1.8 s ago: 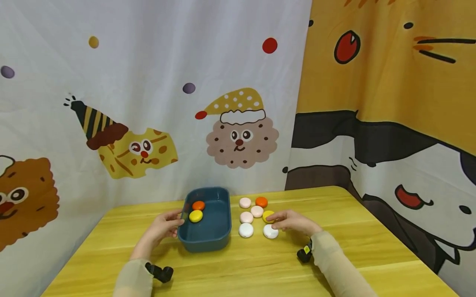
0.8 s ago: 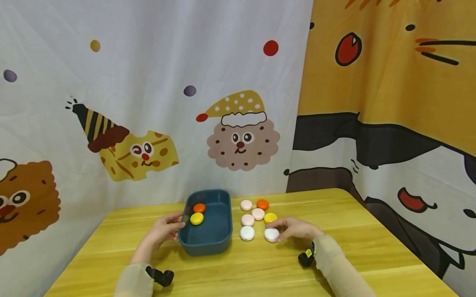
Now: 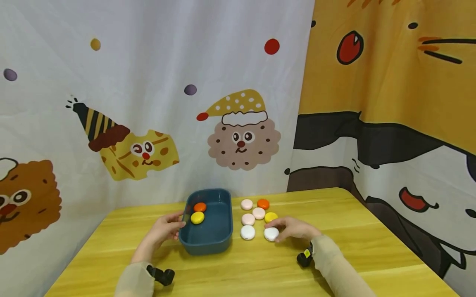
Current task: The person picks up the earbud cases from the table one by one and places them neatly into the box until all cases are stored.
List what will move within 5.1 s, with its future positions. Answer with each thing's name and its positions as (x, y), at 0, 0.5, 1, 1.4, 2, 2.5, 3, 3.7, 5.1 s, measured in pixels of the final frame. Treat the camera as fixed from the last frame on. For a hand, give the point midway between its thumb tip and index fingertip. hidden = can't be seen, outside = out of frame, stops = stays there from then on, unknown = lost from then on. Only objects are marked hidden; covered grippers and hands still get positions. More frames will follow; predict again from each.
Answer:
white round earbud case: (271, 234) (271, 234) (271, 232) (270, 227) (271, 214) (266, 205) (258, 203) (250, 202) (226, 200)
right hand: (271, 236) (271, 235) (271, 232) (270, 229) (271, 215) (266, 206) (258, 204) (249, 202) (224, 201)

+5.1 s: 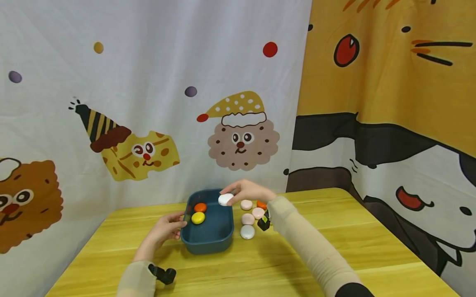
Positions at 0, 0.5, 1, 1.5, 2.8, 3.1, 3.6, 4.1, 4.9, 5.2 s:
white round earbud case: (226, 200) (219, 202) (213, 203) (207, 207) (203, 204) (205, 201) (209, 200) (209, 205) (212, 211) (213, 211)
right hand: (224, 200) (217, 204) (211, 205) (205, 209) (201, 205) (204, 201) (208, 202) (209, 206) (209, 206) (212, 196)

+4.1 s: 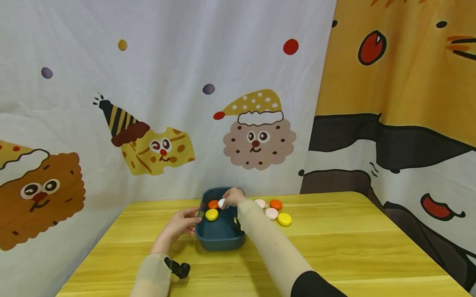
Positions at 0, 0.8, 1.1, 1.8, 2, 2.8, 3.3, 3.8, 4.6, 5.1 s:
right hand: (223, 204) (222, 204) (226, 194) (258, 191) (268, 195) (281, 212) (283, 217) (282, 220) (283, 219) (284, 216)

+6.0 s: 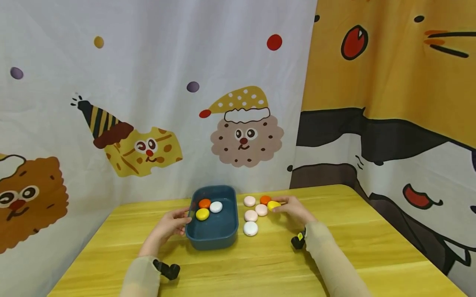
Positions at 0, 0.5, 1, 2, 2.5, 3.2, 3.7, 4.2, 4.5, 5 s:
yellow round earbud case: (274, 205) (273, 195) (266, 190) (253, 186) (243, 183) (237, 186) (233, 188) (229, 189) stops
right hand: (273, 206) (273, 195) (265, 191) (251, 186) (242, 184) (235, 187) (231, 189) (227, 189) stops

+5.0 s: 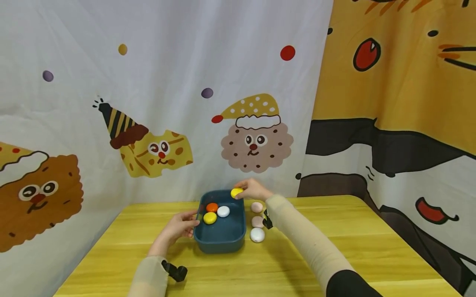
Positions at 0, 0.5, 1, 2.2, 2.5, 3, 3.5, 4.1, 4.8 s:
yellow round earbud case: (237, 193) (236, 192) (236, 194) (234, 209) stops
right hand: (235, 193) (234, 192) (234, 195) (233, 199) (238, 196) (256, 189) (272, 193) (278, 204) (274, 208)

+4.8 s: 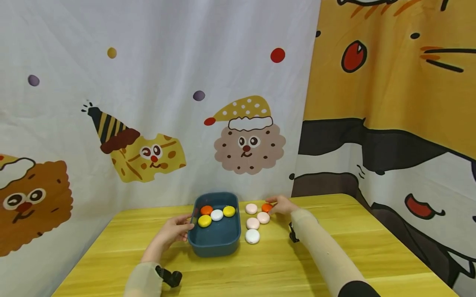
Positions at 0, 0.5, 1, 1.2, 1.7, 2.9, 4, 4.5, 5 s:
orange round earbud case: (267, 208) (267, 207) (267, 207) (267, 206) (266, 201) (269, 191) (252, 188) (244, 187) (234, 189)
right hand: (269, 209) (267, 209) (266, 210) (265, 209) (266, 205) (269, 192) (252, 189) (243, 189) (233, 190)

